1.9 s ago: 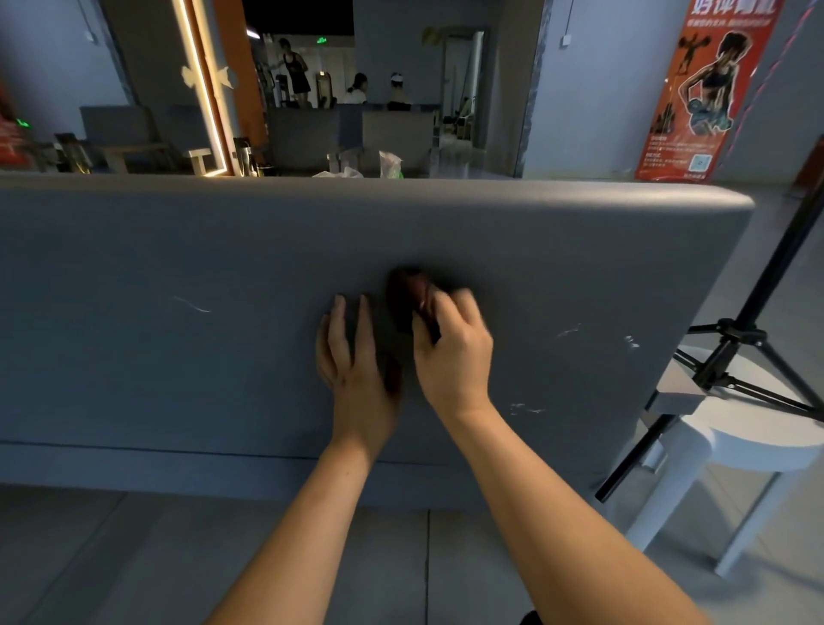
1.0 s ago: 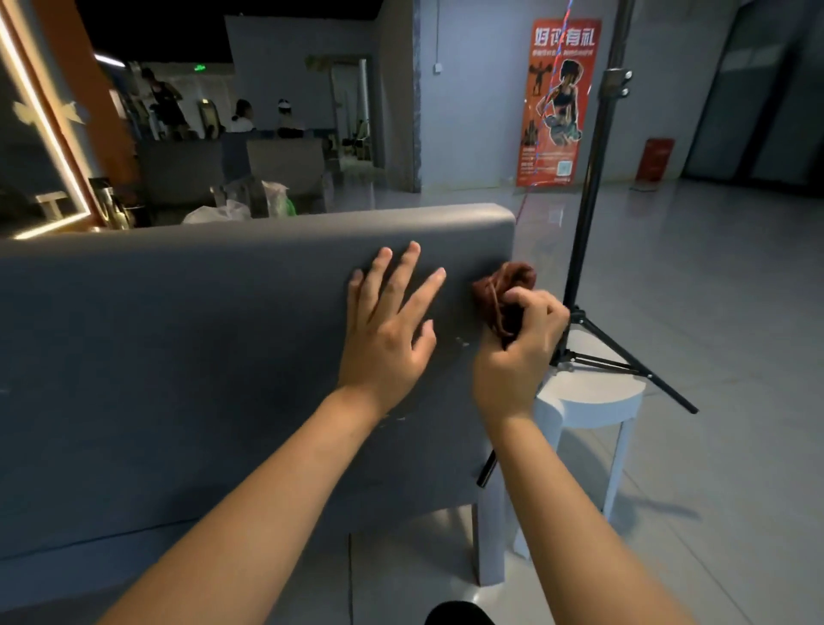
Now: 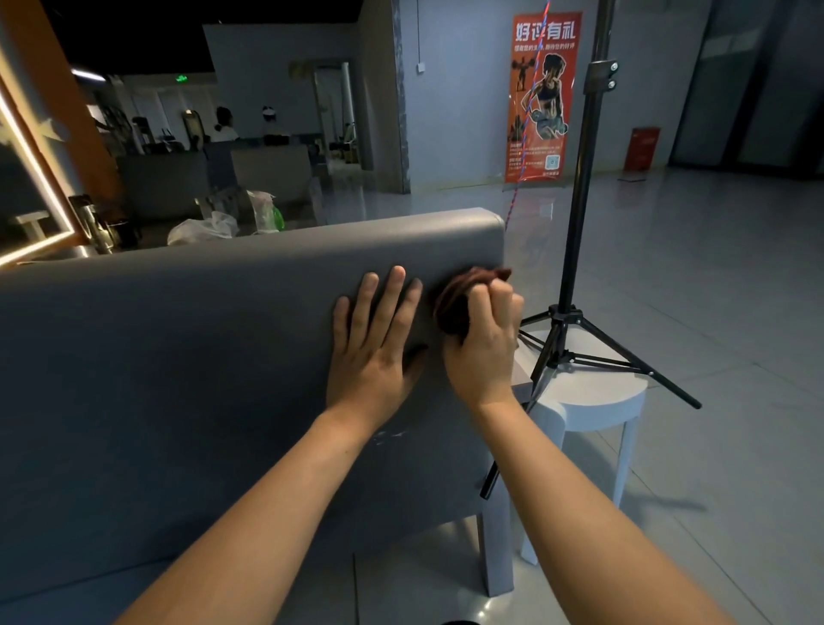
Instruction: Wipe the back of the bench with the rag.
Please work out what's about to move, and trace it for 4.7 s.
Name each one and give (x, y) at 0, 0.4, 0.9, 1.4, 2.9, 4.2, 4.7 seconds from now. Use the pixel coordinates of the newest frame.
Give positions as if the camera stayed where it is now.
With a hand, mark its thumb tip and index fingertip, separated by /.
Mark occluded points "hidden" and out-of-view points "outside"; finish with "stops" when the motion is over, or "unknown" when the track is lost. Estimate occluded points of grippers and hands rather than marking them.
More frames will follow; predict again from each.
dark brown rag: (466, 298) (457, 399) (448, 360) (455, 321) (441, 341) (453, 368) (458, 408)
left hand: (417, 343)/(404, 278) (415, 376)/(397, 311) (412, 389)/(402, 319) (410, 399)/(395, 335) (395, 405)/(391, 337) (402, 408)/(405, 347) (399, 411)/(413, 354)
right hand: (464, 324)/(463, 299) (461, 427)/(456, 401) (442, 383)/(450, 362) (448, 358)/(455, 323) (440, 364)/(446, 341) (442, 365)/(464, 349) (446, 431)/(459, 406)

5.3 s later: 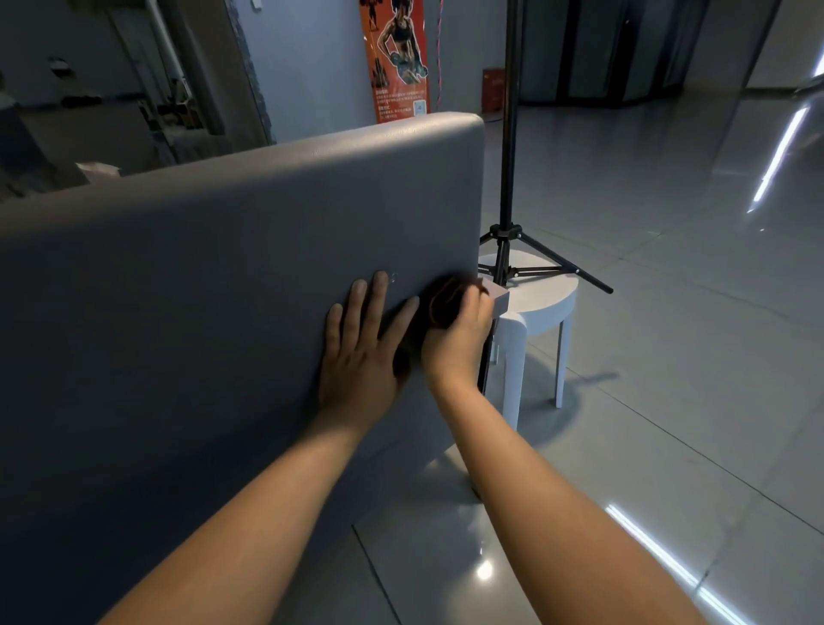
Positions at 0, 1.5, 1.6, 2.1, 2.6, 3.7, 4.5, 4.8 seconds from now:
dark brown rag: (445, 307) (392, 283) (393, 280) (402, 286) (396, 307) (376, 343) (394, 381) (410, 306)
left hand: (394, 356)/(404, 293) (358, 378)/(336, 303) (357, 376)/(336, 302) (356, 377)/(338, 303) (353, 376)/(336, 303) (353, 377)/(337, 303) (352, 384)/(339, 313) (348, 402)/(336, 332)
right hand: (441, 325)/(449, 297) (384, 282)/(390, 270) (384, 281)/(390, 265) (397, 278)/(402, 266) (399, 292)/(405, 283) (383, 331)/(385, 314) (397, 395)/(393, 366) (407, 306)/(412, 292)

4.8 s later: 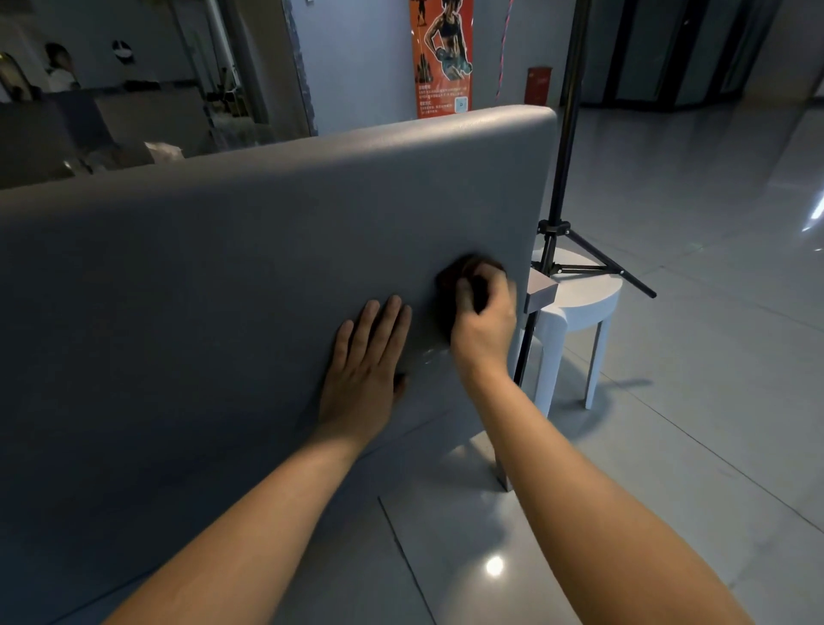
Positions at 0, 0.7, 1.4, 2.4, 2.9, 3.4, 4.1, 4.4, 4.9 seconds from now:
dark brown rag: (466, 287) (463, 342) (477, 351) (416, 383) (424, 370) (428, 349) (424, 365) (460, 386) (473, 374)
left hand: (399, 373)/(396, 306) (403, 387)/(396, 317) (403, 390)/(395, 319) (387, 392)/(393, 325) (396, 394)/(393, 324) (399, 391)/(393, 324) (398, 390)/(393, 329) (420, 392)/(407, 334) (420, 403)/(409, 341)
right hand: (463, 287)/(469, 274) (472, 329)/(475, 311) (487, 345)/(487, 330) (423, 389)/(412, 362) (432, 381)/(424, 351) (428, 359)/(419, 337) (430, 376)/(420, 351) (483, 377)/(481, 356) (475, 388)/(476, 370)

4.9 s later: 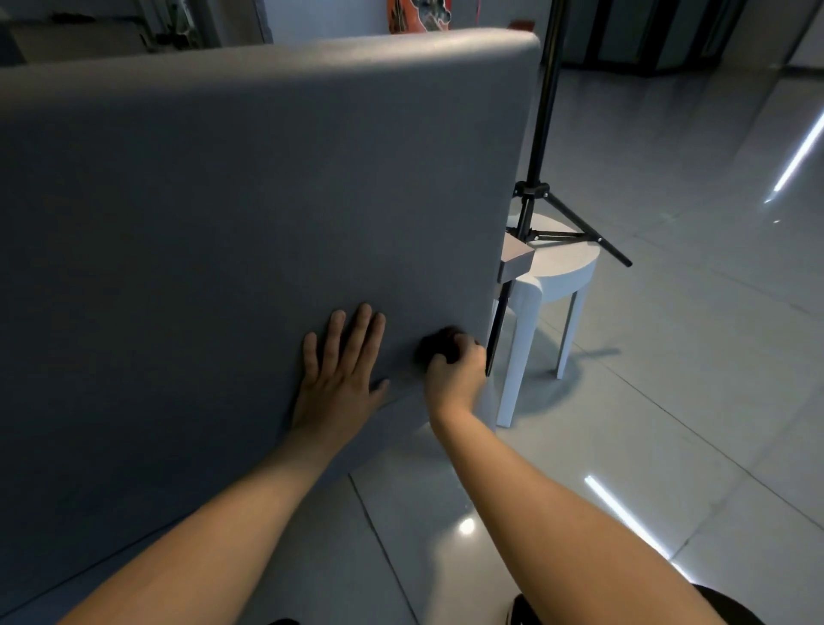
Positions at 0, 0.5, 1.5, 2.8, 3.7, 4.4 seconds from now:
dark brown rag: (442, 348) (438, 322) (185, 354) (338, 264) (370, 376) (92, 478)
left hand: (383, 379)/(369, 312) (338, 413)/(329, 342) (154, 356)/(159, 313) (338, 275)/(355, 258) (394, 385)/(406, 370) (52, 475)/(37, 477)
right hand: (443, 362)/(445, 343) (445, 319)/(453, 298) (299, 309)/(281, 310) (419, 330)/(407, 319) (424, 360)/(417, 354) (113, 432)/(85, 432)

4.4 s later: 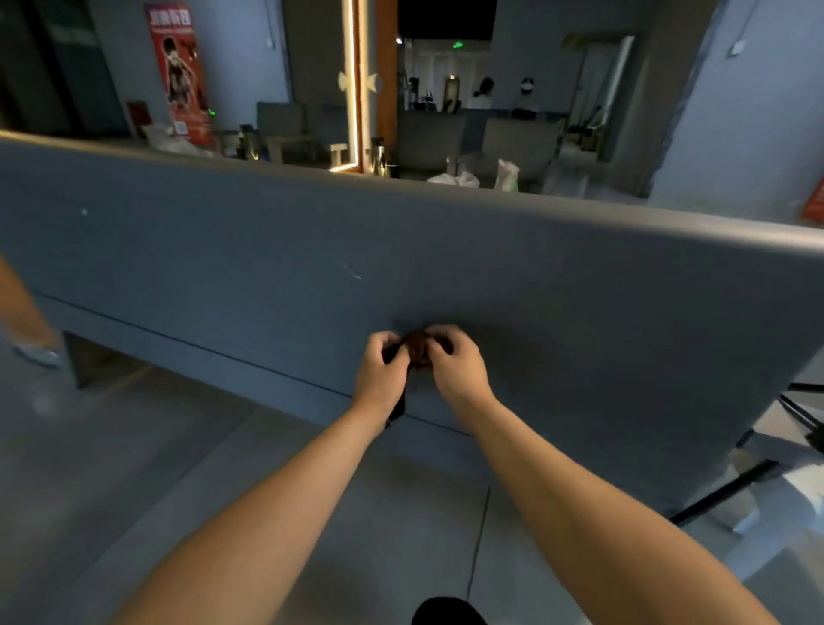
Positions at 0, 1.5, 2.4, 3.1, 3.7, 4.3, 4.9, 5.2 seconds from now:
dark brown rag: (413, 353) (326, 259) (351, 323) (353, 306) (359, 310) (367, 323) (362, 366) (353, 379)
left hand: (406, 341)/(401, 339) (352, 250)/(348, 253) (355, 305)/(349, 307) (350, 281)/(347, 284) (351, 282)/(350, 284) (356, 288)/(362, 296) (355, 324)/(362, 336) (343, 341)/(363, 345)
right hand: (432, 341)/(423, 334) (394, 294)/(388, 286) (397, 307)/(391, 288) (395, 307)/(391, 286) (397, 305)/(391, 288) (397, 315)/(393, 289) (386, 324)/(389, 294) (360, 343)/(367, 335)

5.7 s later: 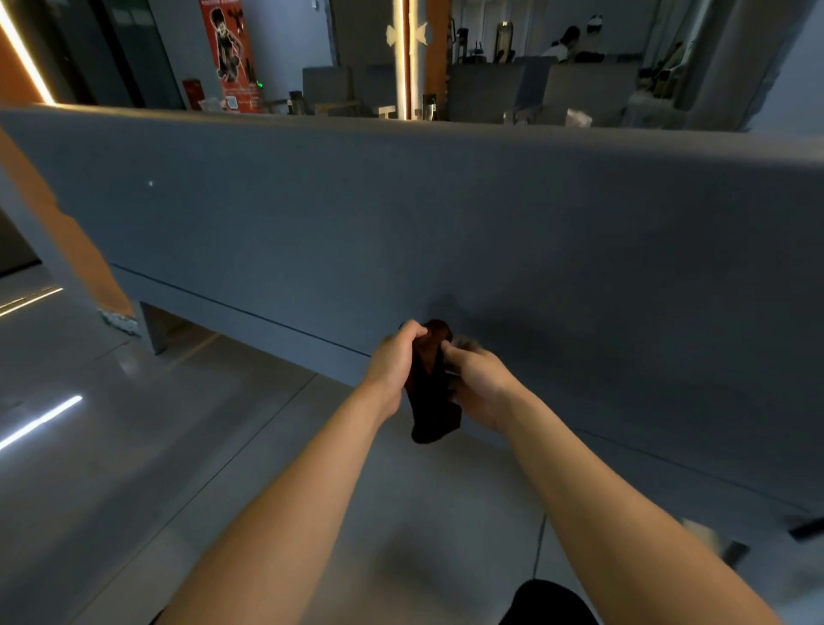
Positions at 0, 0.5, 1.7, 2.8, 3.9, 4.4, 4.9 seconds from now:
dark brown rag: (431, 380) (459, 370) (416, 265) (357, 250) (332, 286) (321, 288) (322, 279)
left hand: (426, 326)/(440, 341) (420, 339)/(408, 327) (356, 341)/(327, 315) (334, 274)/(288, 229) (330, 292)/(292, 241) (321, 300)/(292, 242) (324, 303)/(290, 241)
right hand: (440, 347)/(438, 349) (478, 335)/(472, 322) (419, 290)/(411, 251) (354, 253)/(358, 236) (333, 276)/(337, 269) (328, 275)/(331, 273) (334, 270)/(340, 268)

